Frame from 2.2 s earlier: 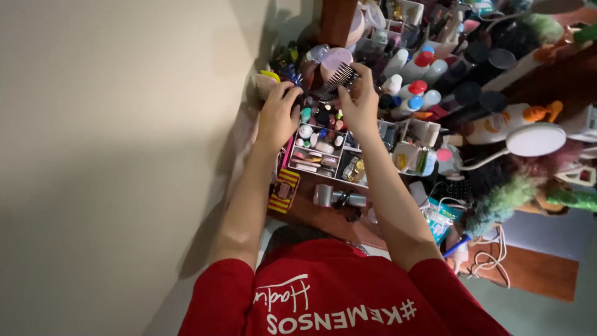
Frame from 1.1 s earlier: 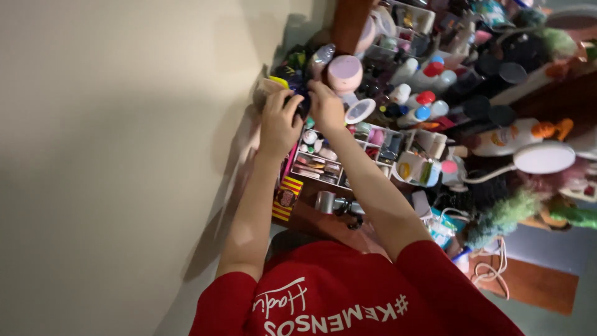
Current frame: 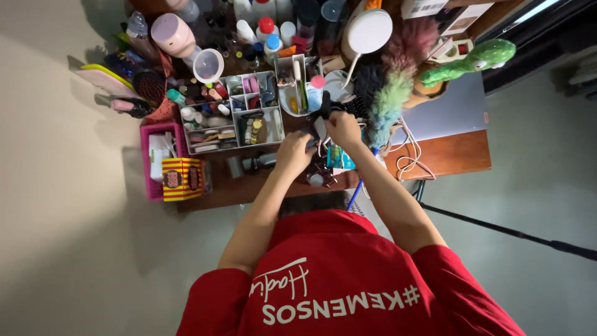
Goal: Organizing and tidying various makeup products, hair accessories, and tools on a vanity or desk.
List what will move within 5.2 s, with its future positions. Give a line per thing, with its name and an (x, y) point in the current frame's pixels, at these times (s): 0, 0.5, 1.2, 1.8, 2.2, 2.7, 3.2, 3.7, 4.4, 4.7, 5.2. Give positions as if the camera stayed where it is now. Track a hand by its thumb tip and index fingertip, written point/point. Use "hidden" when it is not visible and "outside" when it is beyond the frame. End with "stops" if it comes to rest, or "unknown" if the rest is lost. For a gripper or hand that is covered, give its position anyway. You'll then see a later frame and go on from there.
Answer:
yellow and red striped box: (184, 178) (184, 178) (184, 178) (184, 178) (184, 178) (184, 178) (184, 178) (202, 182) (225, 179) (222, 168) (222, 168)
thin black hairpin: hidden (337, 93) (309, 138) (302, 136) (310, 132) (313, 142) (271, 149) (146, 204) hidden hidden hidden
left hand: (314, 149)/(311, 138) (320, 118)/(311, 90) (307, 122)/(310, 120) (296, 127)/(308, 120) (312, 134)/(307, 139) (317, 149)/(315, 146) (270, 156)/(269, 151) (147, 207)/(144, 205) (174, 189)/(171, 191) (173, 165)/(169, 169) (168, 156)/(165, 157)
right hand: (324, 122)/(331, 122) (342, 101)/(342, 99) (313, 150)/(309, 145) (303, 141)/(298, 140) (310, 139)/(312, 138) (315, 148)/(309, 137) (275, 148)/(274, 143) (198, 209)/(155, 188) (215, 193)/(181, 190) (195, 165)/(165, 166) (197, 152)/(177, 144)

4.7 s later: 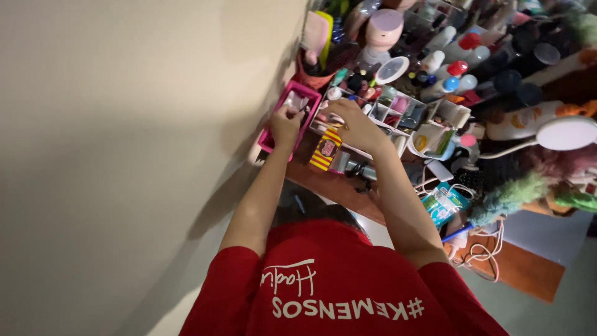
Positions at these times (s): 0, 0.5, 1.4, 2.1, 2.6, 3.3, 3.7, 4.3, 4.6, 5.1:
small thin hairpin: hidden hidden hidden (516, 191) (522, 186) (485, 158) (445, 153) (315, 87) hidden hidden
left hand: (303, 112)/(296, 113) (303, 102)/(300, 101) (324, 99)/(320, 97) (506, 192)/(502, 179) (531, 177)/(531, 192) (490, 161)/(478, 164) (435, 154)/(428, 163) (315, 93)/(312, 90) (299, 85)/(301, 81) (304, 95)/(301, 96)
right hand: (342, 129)/(321, 113) (351, 121)/(342, 103) (462, 167)/(464, 159) (519, 195)/(521, 191) (512, 198)/(510, 194) (509, 168)/(514, 166) (458, 163)/(454, 151) (325, 89)/(323, 81) (311, 79)/(305, 77) (310, 81)/(305, 76)

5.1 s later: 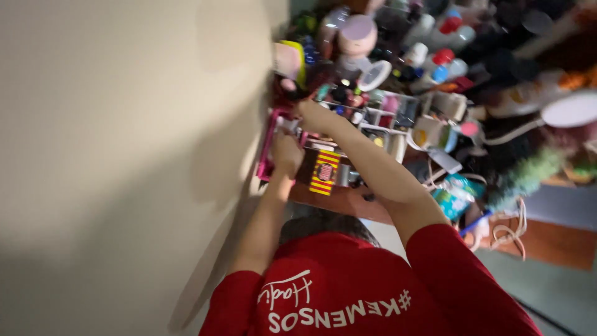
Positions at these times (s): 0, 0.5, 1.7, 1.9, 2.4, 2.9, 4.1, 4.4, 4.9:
white rounded organizer caddy: (436, 122) (436, 122) (436, 122) (436, 122) (436, 122) (436, 122) (445, 140) (446, 145) (447, 149)
left hand: (298, 140)/(296, 142) (377, 132)/(366, 125) (419, 171)/(414, 170) (418, 166)/(413, 168) (412, 173)/(414, 169) (409, 177)/(414, 171) (412, 183)/(415, 173) stops
right hand: (302, 126)/(296, 121) (452, 168)/(458, 170) (454, 208)/(461, 192) (488, 208)/(494, 196) (461, 205)/(467, 190) (442, 203)/(447, 182) (430, 186)/(448, 167) (429, 189)/(442, 177) (428, 193)/(440, 178)

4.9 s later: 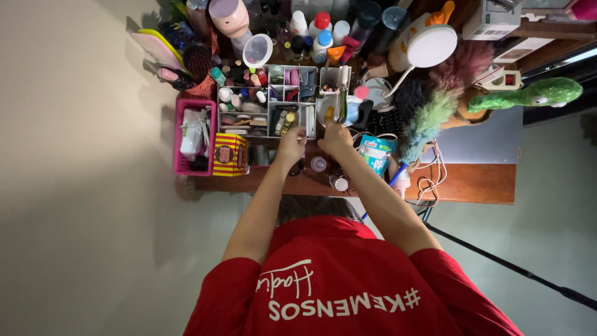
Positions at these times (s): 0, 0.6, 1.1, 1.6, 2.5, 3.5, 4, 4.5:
red and black compact case: hidden (324, 123) (305, 110) (306, 113) (307, 118) (302, 120) (306, 115) hidden
left hand: (307, 137)/(306, 128) (300, 146)/(305, 129) (301, 150)/(302, 133) (298, 147)/(298, 133) (297, 144)/(295, 132) (290, 127)/(284, 115) (294, 130)/(290, 117) (312, 119)/(307, 106)
right hand: (320, 143)/(329, 126) (320, 134)/(328, 111) (302, 116)/(311, 102) (295, 117)/(304, 100) (301, 120)/(311, 107) (298, 119)/(307, 109) (300, 124)/(308, 104) (370, 114)/(373, 104)

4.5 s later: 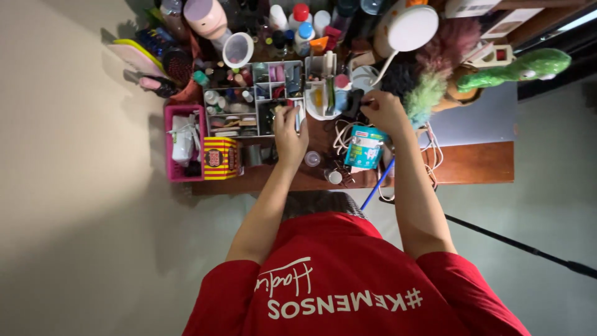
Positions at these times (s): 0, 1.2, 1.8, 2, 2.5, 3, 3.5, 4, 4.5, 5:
black drawstring pouch: (354, 103) (348, 177) (322, 170) (327, 166) (342, 155) (345, 113) (357, 140) (364, 141) (355, 124) (362, 123)
left hand: (304, 119)/(298, 107) (365, 162)/(371, 170) (331, 141)/(320, 128) (341, 125)/(351, 131) (333, 115)/(343, 118) (354, 124)/(362, 119) (341, 119)/(356, 118) (338, 113)/(344, 97) (319, 112)/(325, 96) (332, 127)/(334, 119)
right hand: (362, 110)/(364, 100) (382, 148)/(376, 138) (387, 126)/(383, 121) (347, 136)/(333, 123) (345, 141)/(339, 142) (346, 123)/(343, 129) (350, 132)/(344, 121) (410, 131)/(354, 108) (368, 114)/(349, 111) (375, 110)/(364, 113)

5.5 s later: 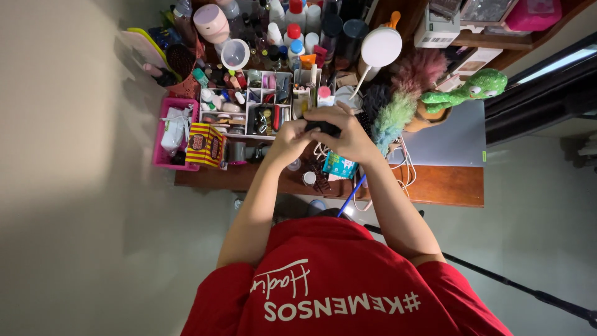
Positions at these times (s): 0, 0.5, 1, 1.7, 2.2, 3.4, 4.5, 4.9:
black drawstring pouch: (323, 129) (323, 139) (312, 138) (297, 129) (281, 116) (276, 100) (273, 104) (273, 104)
dark brown hair claw clip: (319, 175) (319, 175) (319, 175) (319, 175) (319, 175) (319, 175) (306, 118) (300, 115)
left hand: (317, 130)/(313, 136) (312, 135)/(310, 128) (310, 139)/(310, 137) (300, 135)/(296, 133) (289, 124)/(284, 125) (277, 114)/(281, 110) (292, 131)/(294, 125) (285, 124)/(287, 116)
right hand: (314, 137)/(308, 116) (319, 136)/(316, 128) (313, 137)/(315, 133) (303, 136)/(305, 128) (291, 133)/(288, 124) (327, 133)/(327, 127) (315, 122)/(314, 113) (296, 113)/(298, 101)

